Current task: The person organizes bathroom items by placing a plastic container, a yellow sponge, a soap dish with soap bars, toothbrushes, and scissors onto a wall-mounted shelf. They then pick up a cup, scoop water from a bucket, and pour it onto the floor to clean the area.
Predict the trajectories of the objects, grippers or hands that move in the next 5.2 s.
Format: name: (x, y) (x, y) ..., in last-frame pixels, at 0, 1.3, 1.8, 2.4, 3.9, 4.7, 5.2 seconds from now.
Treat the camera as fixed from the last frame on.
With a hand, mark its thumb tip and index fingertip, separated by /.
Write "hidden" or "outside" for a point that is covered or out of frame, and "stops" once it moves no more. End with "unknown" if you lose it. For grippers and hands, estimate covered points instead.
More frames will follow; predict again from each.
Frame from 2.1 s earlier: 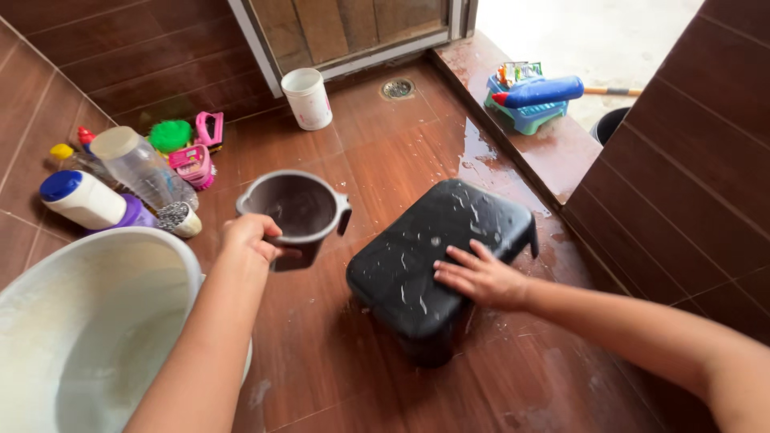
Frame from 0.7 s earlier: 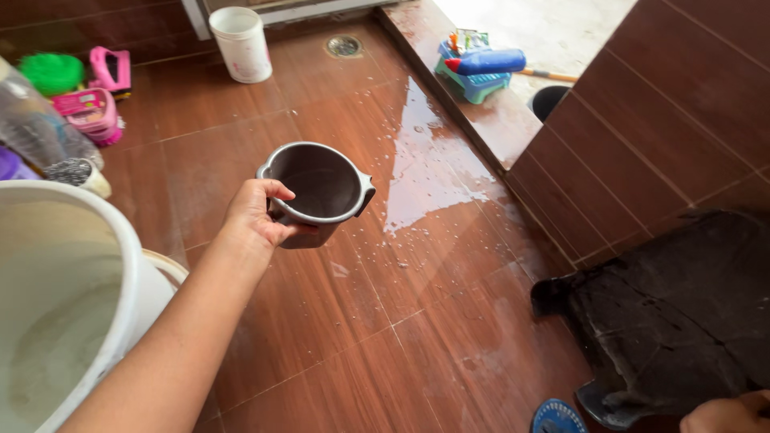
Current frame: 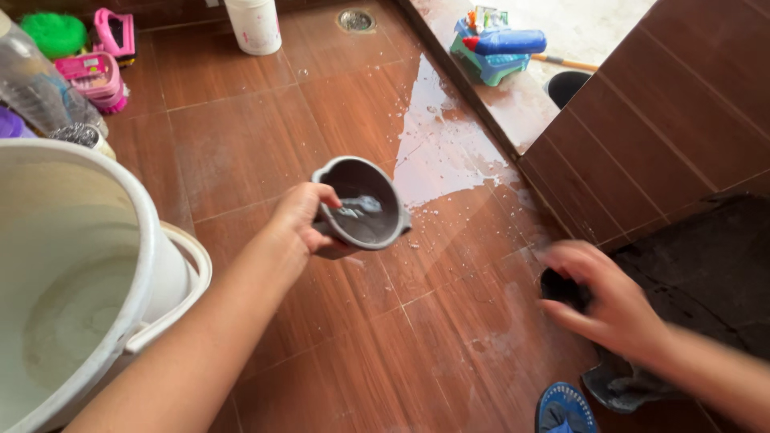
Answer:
dark plastic mug: (359, 207) (513, 274) (432, 427) (365, 328) (512, 285) (313, 333) (279, 200)
left hand: (339, 201)/(337, 193) (366, 191)/(362, 172) (321, 192)/(311, 175) (224, 198)/(211, 181) (221, 192)/(233, 183) (194, 151)/(201, 138) (91, 226)/(94, 209)
right hand: (552, 310)/(554, 264) (536, 308)/(523, 289) outside/(445, 426) (379, 382)/(372, 364) (510, 243)/(497, 243) (340, 298)/(320, 299) (299, 157)/(293, 153)

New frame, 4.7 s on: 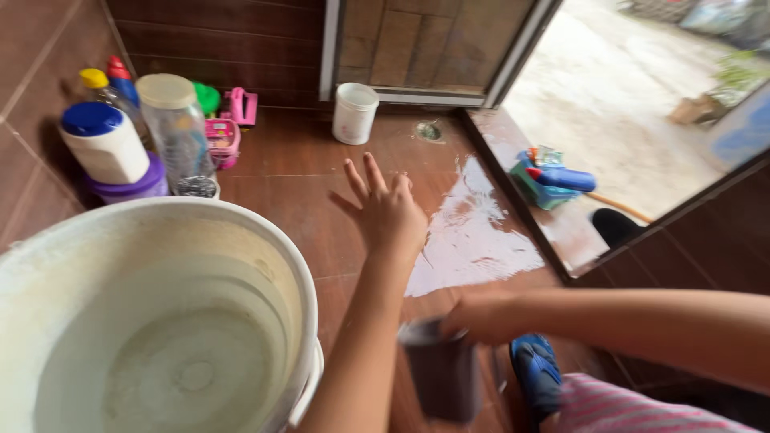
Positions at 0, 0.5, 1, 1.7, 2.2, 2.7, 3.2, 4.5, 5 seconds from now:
dark plastic mug: (442, 368) (376, 259) (249, 269) outside (163, 400) (294, 189) (423, 222) (412, 200) (434, 271)
left hand: (403, 200)/(404, 191) (328, 242)/(326, 229) (370, 174)/(349, 124) (229, 294)/(223, 297) (275, 312)/(280, 317) (386, 149)/(399, 143) (426, 181)/(426, 176) (448, 145)/(454, 143) (462, 138)/(447, 115)
right hand: (471, 340)/(448, 338) (416, 212)/(408, 208) (383, 134)/(357, 119) (402, 149)/(395, 115) (450, 160)/(436, 129) (471, 166)/(464, 82) (470, 215)/(463, 205) (461, 160)/(437, 128) (477, 192)/(481, 192)

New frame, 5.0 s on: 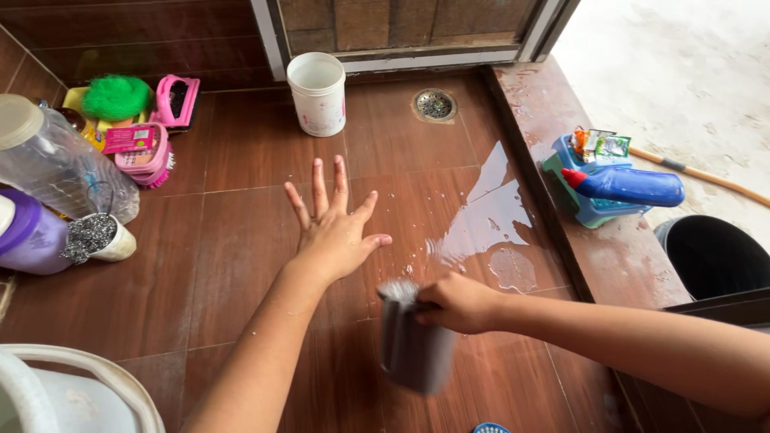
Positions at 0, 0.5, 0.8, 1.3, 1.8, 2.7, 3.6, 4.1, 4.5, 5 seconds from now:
dark plastic mug: (415, 337) (478, 265) (415, 263) (249, 269) (110, 313) outside stops
left hand: (392, 241)/(376, 194) (295, 234)/(290, 177) (153, 243)/(138, 186) (129, 314)/(113, 279) outside outside outside (15, 286)/outside (104, 281)/(80, 226) (131, 279)/(113, 228)
right hand: (422, 320)/(433, 314) (474, 258)/(477, 249) (395, 309)/(396, 296) (211, 242)/(221, 254) outside outside (73, 186)/outside (37, 214)/outside (164, 184)/(170, 146) (175, 198)/(184, 184)

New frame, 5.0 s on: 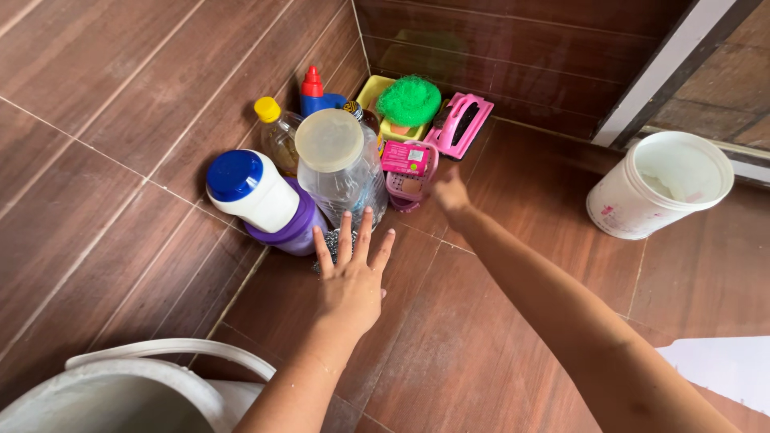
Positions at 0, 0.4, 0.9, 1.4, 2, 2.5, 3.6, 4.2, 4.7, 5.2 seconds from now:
pink scrub brush with handle: (462, 125) (461, 136) (459, 133) (464, 152) (464, 152) (464, 152) (464, 152) hidden hidden hidden
left hand: (383, 290)/(391, 230) (390, 291)/(396, 228) (394, 290)/(399, 227) (398, 289)/(392, 218) (372, 296)/(344, 213) unknown
right hand: (426, 190)/(438, 176) (461, 156)/(485, 132) (466, 164)/(483, 123) (443, 211)/(408, 178) (404, 237)/(404, 172) unknown

